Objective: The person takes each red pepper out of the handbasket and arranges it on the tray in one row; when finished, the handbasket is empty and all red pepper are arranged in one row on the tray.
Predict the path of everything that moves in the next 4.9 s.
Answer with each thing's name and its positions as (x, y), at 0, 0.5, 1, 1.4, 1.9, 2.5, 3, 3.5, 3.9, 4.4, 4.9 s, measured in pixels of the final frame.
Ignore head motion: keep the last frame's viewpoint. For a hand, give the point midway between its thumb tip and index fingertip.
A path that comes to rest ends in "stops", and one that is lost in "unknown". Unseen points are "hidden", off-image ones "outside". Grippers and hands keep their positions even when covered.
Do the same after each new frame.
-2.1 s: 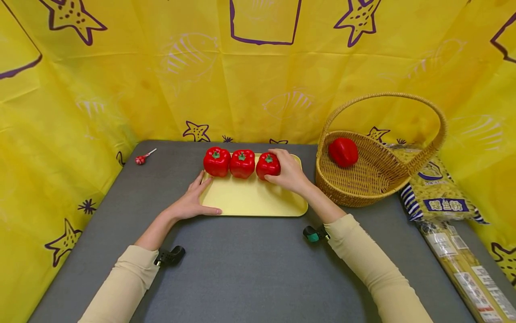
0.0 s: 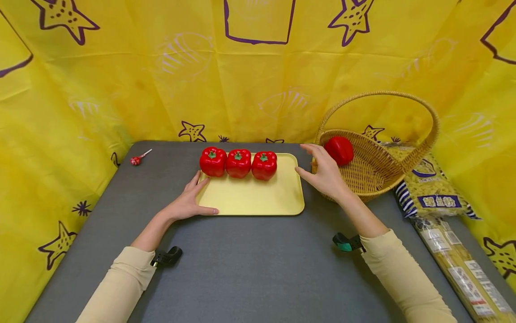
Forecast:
right hand: (296, 158) (315, 155) (331, 148) (337, 138) (339, 135) (341, 142) (339, 144) (339, 147) (339, 146) (341, 140) (343, 137)

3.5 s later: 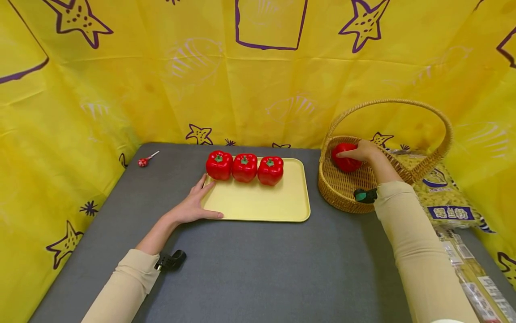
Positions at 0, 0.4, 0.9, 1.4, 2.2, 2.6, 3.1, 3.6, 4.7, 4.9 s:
red bell pepper: (346, 157) (346, 158) (350, 152) (350, 151) (345, 156) (340, 159) (333, 158) (316, 158) (300, 167) (299, 169)
right hand: (347, 153) (347, 152) (350, 147) (352, 143) (348, 150) (344, 155) (335, 158) (318, 159) (297, 167) (297, 168)

